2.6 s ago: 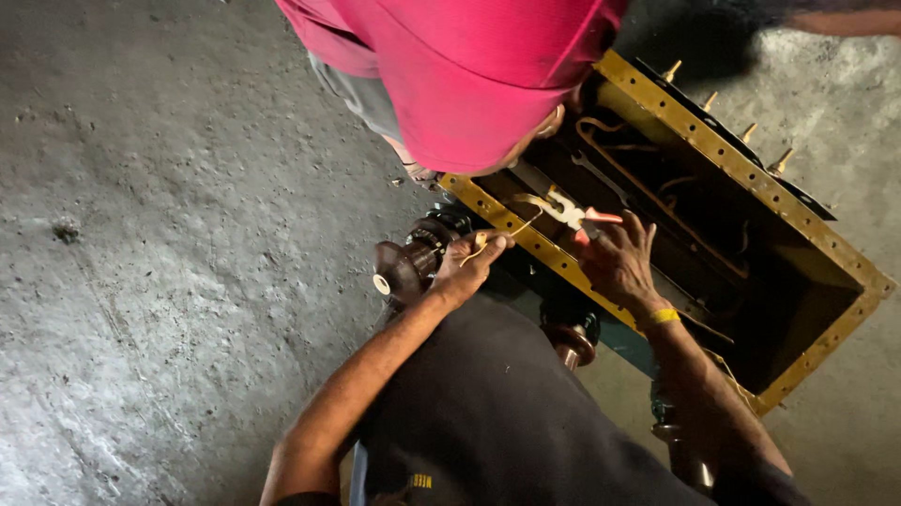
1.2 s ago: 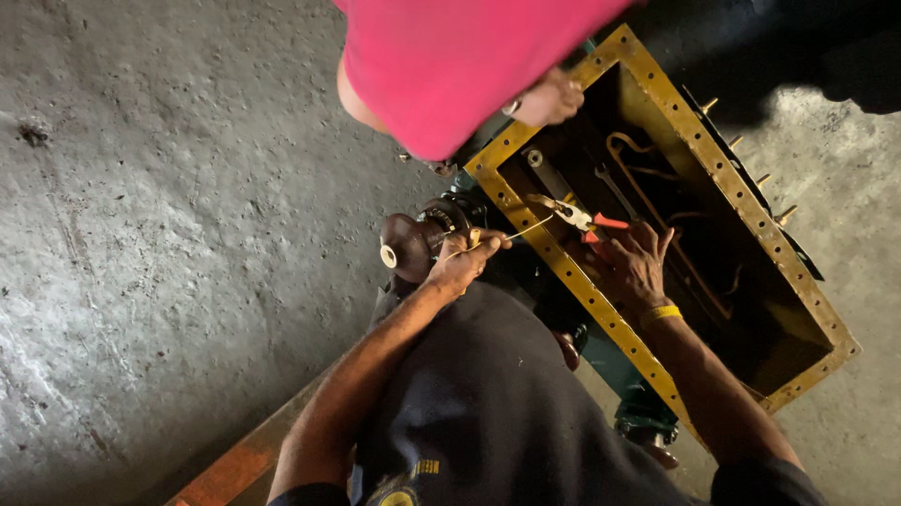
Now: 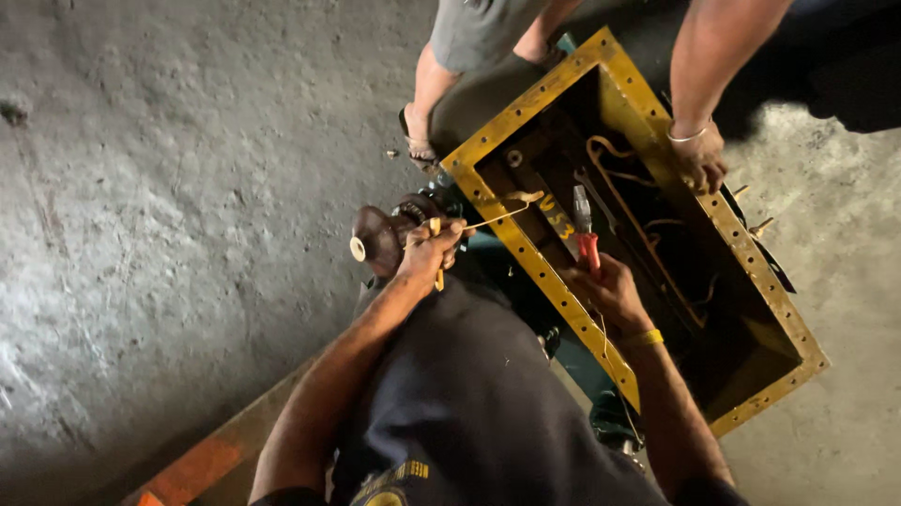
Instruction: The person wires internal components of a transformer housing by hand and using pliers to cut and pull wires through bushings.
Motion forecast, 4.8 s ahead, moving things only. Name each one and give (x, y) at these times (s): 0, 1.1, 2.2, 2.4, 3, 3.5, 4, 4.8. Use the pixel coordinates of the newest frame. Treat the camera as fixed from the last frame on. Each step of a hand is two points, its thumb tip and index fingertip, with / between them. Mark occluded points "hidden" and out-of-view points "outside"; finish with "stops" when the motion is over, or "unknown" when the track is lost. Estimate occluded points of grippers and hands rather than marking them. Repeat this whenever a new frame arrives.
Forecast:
red-handled pliers: (586, 236) (551, 209) (559, 225) (559, 225) (560, 216) (566, 216) (562, 220) (575, 354)
yellow utility knife: (438, 253) (441, 245) (441, 234) (448, 229) (452, 230) (459, 232) (463, 232) (490, 231)
paper-wrapped lead wire: (515, 211) (509, 217) (519, 217) (519, 218) (517, 217) (518, 222) (519, 227) (527, 228)
left hand: (456, 226)/(464, 225) (464, 237)/(470, 233) (462, 235)/(465, 238) (468, 230)/(472, 230) (474, 232)/(476, 231) (479, 237)/(482, 236) (483, 239)/(483, 238) (508, 237)/(507, 228)
right hand: (573, 277)/(575, 270) (566, 233)/(570, 231) (561, 253)/(557, 250) (562, 252)/(560, 251) (565, 250)/(567, 251) (576, 239)/(589, 219) (578, 247)/(582, 235) (604, 375)/(544, 363)

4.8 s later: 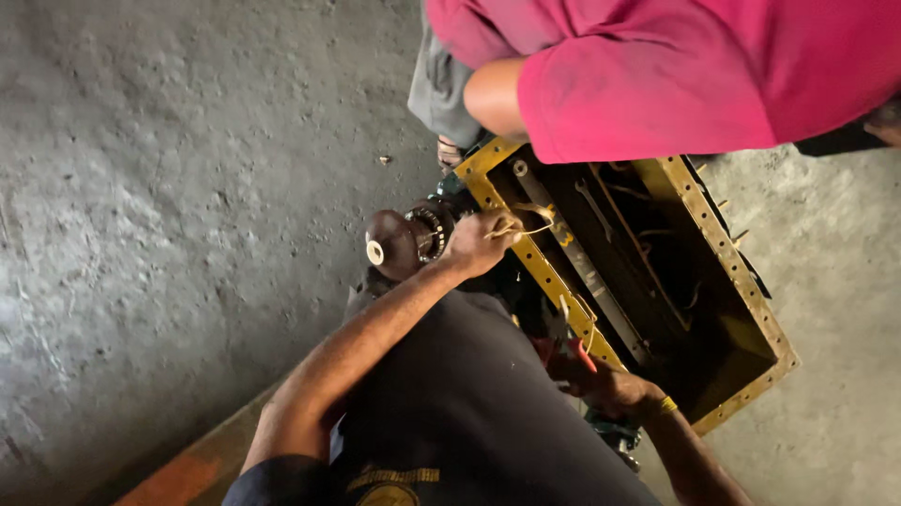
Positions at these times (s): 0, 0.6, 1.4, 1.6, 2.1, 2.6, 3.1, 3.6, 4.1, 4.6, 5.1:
red-handled pliers: (577, 351) (493, 293) (395, 299) (405, 294) (380, 298) (360, 280) (285, 229) (282, 212) (275, 203) (298, 152) (356, 117)
yellow utility knife: (500, 228) (448, 258) (365, 306) (371, 300) (351, 303) (331, 286) (259, 239) (250, 211) (237, 189) (246, 123) (254, 60)
paper-wrapped lead wire: (542, 225) (544, 226) (593, 192) (547, 193) (655, 213) (671, 214) (714, 262) stops
left hand: (518, 234)/(516, 225) (489, 309)/(504, 289) (345, 281)/(358, 281) (353, 274)/(377, 282) (330, 273)/(356, 280) (317, 249)/(336, 259) (243, 173)/(263, 197) (240, 153)/(267, 178) (227, 149)/(269, 178) (259, 88)/(282, 118) (282, 30)/(294, 50)
right hand: (608, 372)/(544, 361) (510, 336)/(512, 314) (543, 203)/(535, 195) (526, 201)/(525, 191) (537, 200)/(539, 199) (536, 196)/(525, 192) (548, 244)/(576, 264) (412, 240)/(453, 232) (271, 245)/(293, 179) (286, 189)/(299, 149) (345, 146)/(361, 137)

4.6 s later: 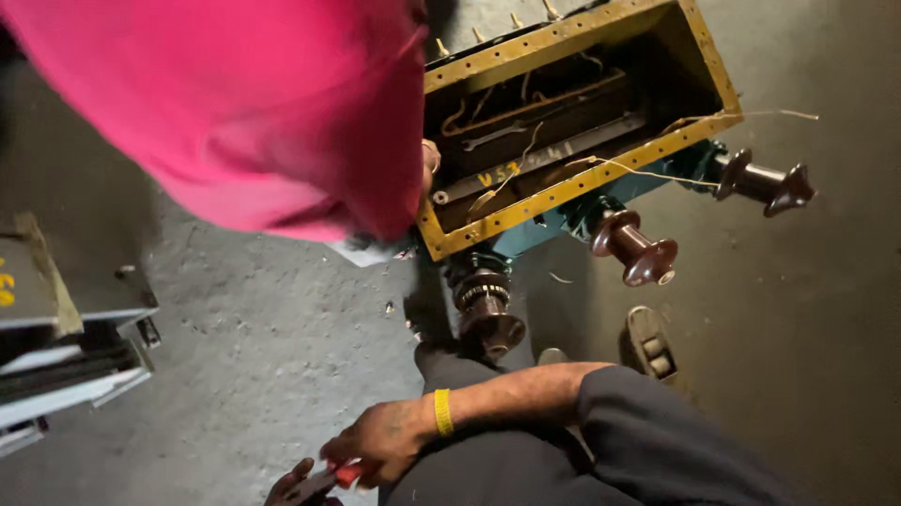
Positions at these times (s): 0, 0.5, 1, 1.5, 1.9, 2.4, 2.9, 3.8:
red-handled pliers: (335, 478) (311, 407) (245, 442) (225, 454) (151, 435) (131, 379) (153, 322) (126, 228)
yellow utility knife: (306, 505) (252, 487) (200, 469) (163, 481) (112, 467) (93, 430) (35, 398) (96, 319)
left hand: (278, 476)/(307, 456) (229, 443)/(248, 433) (195, 441)/(224, 441) (144, 454)/(173, 448) (115, 438)/(142, 430) (74, 407)/(109, 399) (19, 373)/(42, 366) (56, 305)/(73, 293)
right hand: (367, 496)/(332, 474) (335, 422)/(329, 401) (271, 465)/(268, 442) (246, 467)/(252, 446) (170, 448)/(174, 430) (144, 396)/(151, 379) (150, 343)/(164, 331) (137, 256)/(141, 243)

